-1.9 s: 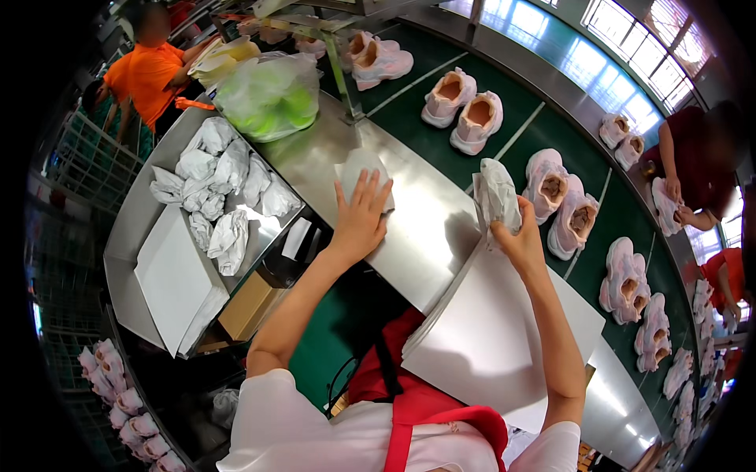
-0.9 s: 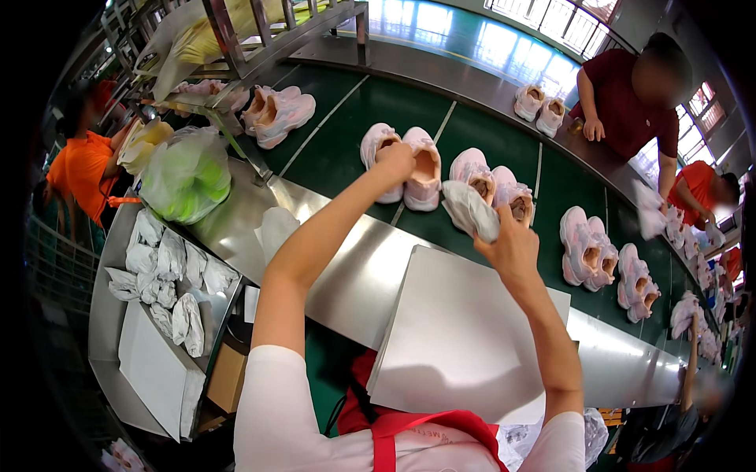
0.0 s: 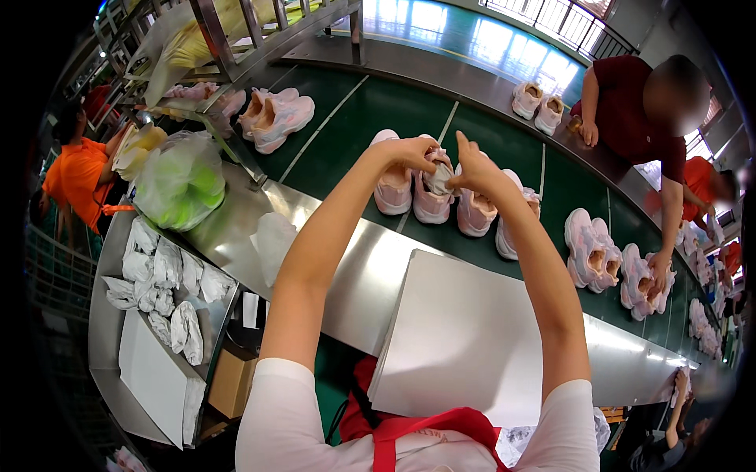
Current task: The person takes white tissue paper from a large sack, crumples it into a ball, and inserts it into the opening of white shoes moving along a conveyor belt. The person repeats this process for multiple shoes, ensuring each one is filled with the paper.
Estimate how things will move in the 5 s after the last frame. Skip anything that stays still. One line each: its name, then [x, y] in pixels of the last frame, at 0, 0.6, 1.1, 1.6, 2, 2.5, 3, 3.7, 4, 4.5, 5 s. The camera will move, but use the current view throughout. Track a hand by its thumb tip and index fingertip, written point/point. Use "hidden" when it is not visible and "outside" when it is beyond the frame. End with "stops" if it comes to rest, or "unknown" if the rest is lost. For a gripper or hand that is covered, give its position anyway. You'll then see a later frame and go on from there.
white paper wad: [438, 176] [439, 184] [440, 193] [440, 193] hidden hidden hidden hidden hidden hidden hidden
white paper wad: [273, 242] [273, 242] [293, 232] [377, 235] [424, 208] [424, 182] [423, 163] [416, 183] [416, 183] [416, 183] hidden
white paper wad: [187, 332] [187, 332] [187, 332] [187, 332] [187, 332] [187, 332] [187, 332] [187, 332] [177, 325] [198, 301] hidden
white and pink sneaker: [391, 177] [391, 177] [391, 177] [391, 177] [400, 175] [422, 182] stops
left hand: [436, 173]/[438, 156] [434, 163]/[431, 155] [304, 223]/[267, 208] [368, 194]/[368, 183] [384, 157]/[386, 153] [434, 148]/[435, 154] [427, 171]/[426, 150] [222, 287]/[190, 268] [200, 324]/[182, 322] [182, 283]/[165, 284] [180, 292]/[157, 292]
right hand: [449, 186]/[457, 146] [432, 171]/[435, 156] [377, 271]/[379, 230] [385, 259]/[387, 224] [437, 235]/[453, 218] [423, 182]/[428, 171] [431, 173]/[433, 139] [490, 236]/[486, 216] [487, 261]/[481, 245] [519, 278]/[516, 263] [503, 312]/[503, 300]

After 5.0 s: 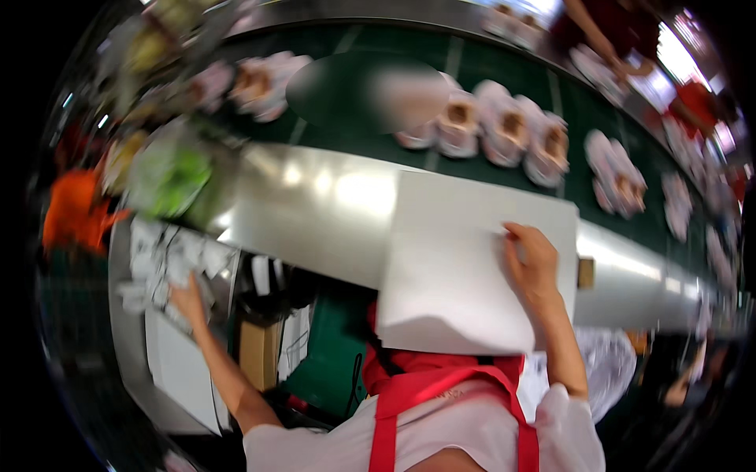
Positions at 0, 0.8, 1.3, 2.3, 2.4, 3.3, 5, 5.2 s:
small brown block: [585, 273] [583, 264] [578, 254] [554, 270] stops
white wrapping paper sheet: [472, 260] [477, 268] [482, 293] [450, 286] [447, 287] [438, 288] [507, 301] [483, 297]
pale lilac scrap tissue: hidden hidden hidden [525, 348] [525, 354] [514, 366] [544, 225] [525, 238]
left hand: [189, 275]/[168, 281] [526, 268]/[534, 265] [513, 248]/[523, 254] [489, 233]/[491, 228] [486, 233]/[487, 228] [477, 224]/[475, 218] [534, 240]/[525, 219] [528, 217]/[529, 194]
right hand: [512, 240]/[510, 228] [573, 266]/[582, 258] [574, 258]/[577, 248] [530, 350]/[528, 352] [529, 353]/[529, 356] [498, 376]/[501, 374] [511, 331]/[605, 258] [457, 297]/[502, 215]

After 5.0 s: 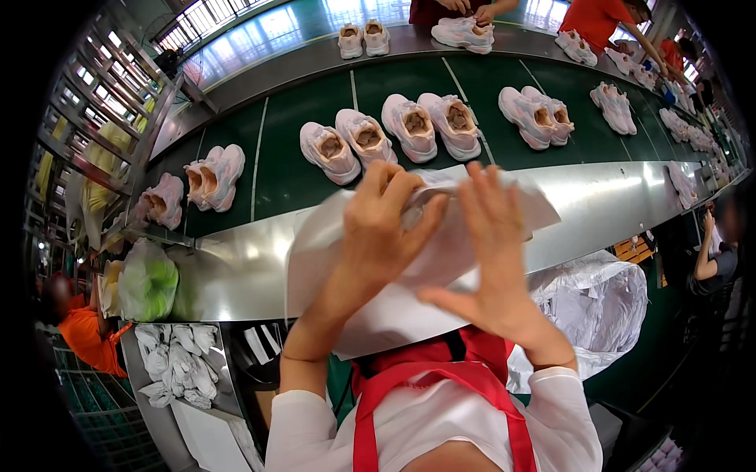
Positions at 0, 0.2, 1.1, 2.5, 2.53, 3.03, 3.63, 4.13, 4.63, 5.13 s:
small brown block: [512, 221] [512, 221] [512, 221] [512, 221] [512, 221] [512, 221] [502, 219] [467, 213] [433, 220] [479, 228]
white wrapping paper sheet: [419, 254] [408, 261] [396, 277] [399, 223] [399, 225] [427, 209] [199, 277] [187, 285] stops
white wrapping paper sheet: hidden [324, 267] [324, 267] [324, 267] [324, 267] [324, 267] [324, 267] [371, 262] [404, 285] [394, 287]
pale lilac scrap tissue: [431, 183] [423, 201] [395, 266] hidden hidden hidden hidden hidden hidden hidden
left hand: [438, 200]/[420, 187] [415, 183]/[414, 167] [394, 220]/[434, 213] [394, 193]/[406, 194] [392, 193]/[406, 194] [420, 204]/[408, 186] [200, 276]/[189, 280] [391, 250]/[394, 244] [380, 235]/[386, 233] [374, 238]/[378, 235]
right hand: [449, 280]/[489, 178] [401, 276]/[411, 195] [398, 333]/[383, 322] [402, 259]/[413, 213] [402, 263]/[414, 217] [413, 256]/[432, 220] [496, 223]/[511, 201] [464, 217]/[468, 205] [438, 229]/[443, 221] [582, 301]/[583, 297]

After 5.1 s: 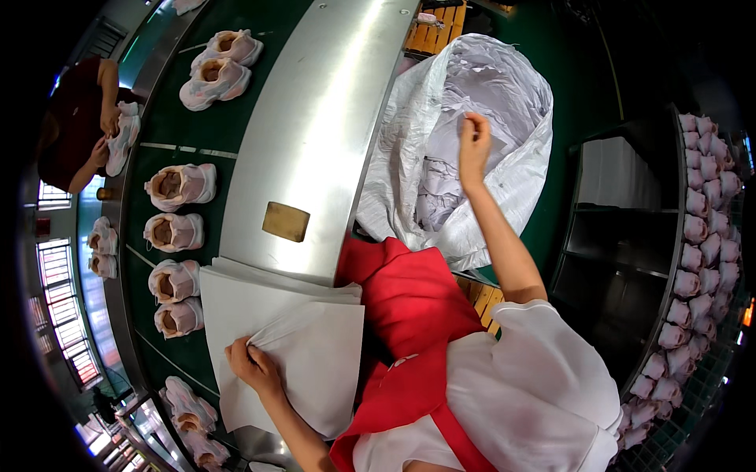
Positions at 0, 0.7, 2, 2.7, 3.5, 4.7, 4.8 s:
white wrapping paper sheet: [301, 360] [306, 363] [322, 440] outside [256, 471] [227, 451] [227, 448]
pale lilac scrap tissue: [451, 136] [453, 125] [263, 396] [261, 403] [258, 411] hidden hidden
left hand: [250, 348]/[251, 340] [246, 354]/[245, 349] [251, 421]/[247, 412] [211, 464]/[175, 427] [230, 418]/[244, 371] [201, 414]/[211, 401] [196, 415]/[209, 403]
right hand: [464, 124]/[461, 119] [466, 125]/[467, 111] [265, 413]/[258, 398] [274, 460]/[231, 426] [312, 453]/[302, 464] [267, 422]/[223, 399] [268, 420]/[229, 402]

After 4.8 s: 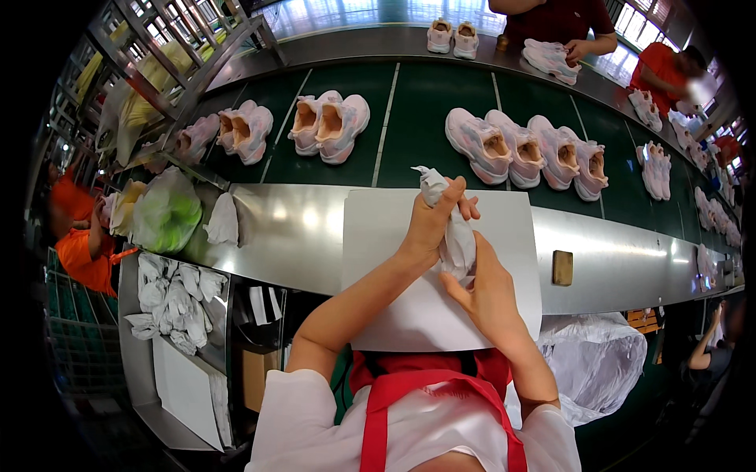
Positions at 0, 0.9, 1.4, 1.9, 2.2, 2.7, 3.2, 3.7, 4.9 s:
small brown block: [562, 268] [562, 268] [562, 268] [562, 268] [552, 268] [502, 237] [531, 244] [520, 264] [520, 264]
white wrapping paper sheet: [452, 230] [376, 128] [369, 132] [380, 132] stops
white wrapping paper sheet: [419, 289] [419, 289] [419, 289] [419, 289] [419, 289] [431, 260] [424, 288] [401, 282] [376, 281]
white and pink sneaker: [343, 127] [381, 136] [381, 142] [378, 140] [386, 137] stops
left hand: [454, 178]/[461, 197] [373, 107]/[373, 106] [380, 127]/[378, 120] [374, 118]/[375, 114] [413, 141]/[414, 120] [464, 255]/[475, 248] [431, 240]/[441, 239] [424, 230]/[430, 233] [421, 234]/[419, 227]
right hand: [449, 274]/[475, 230] [398, 151]/[415, 136] [381, 141]/[391, 118] [397, 139]/[400, 121] [552, 247]/[575, 237] [498, 242]/[505, 238] [524, 244]/[531, 245] [571, 353]/[577, 354] [562, 364]/[575, 355]

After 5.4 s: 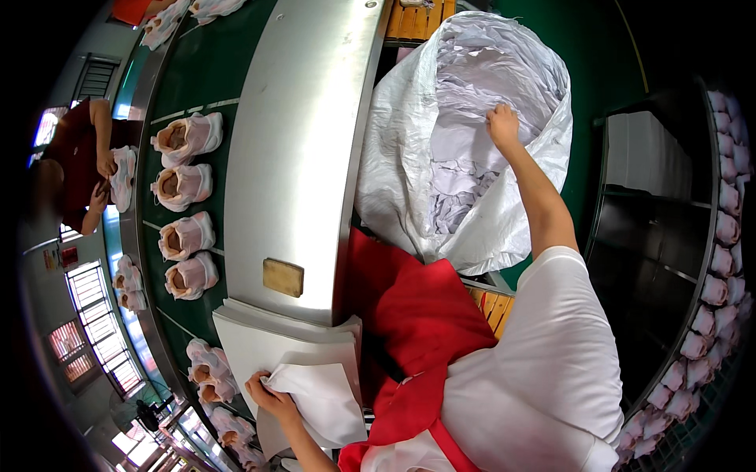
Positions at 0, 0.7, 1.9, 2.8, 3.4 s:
white wrapping paper sheet: [317, 401] [322, 405] [270, 431] [289, 436] [256, 422]
pale lilac scrap tissue: [472, 132] [318, 161] hidden [262, 445] hidden
left hand: [265, 380]/[265, 376] [284, 397]/[283, 401] [249, 451]/[209, 456] [245, 443]/[246, 420] [237, 439]/[239, 435]
right hand: [488, 120]/[488, 114] [345, 182]/[351, 156] [254, 445]/[240, 428] [313, 470]/outside [274, 449]/[235, 435]

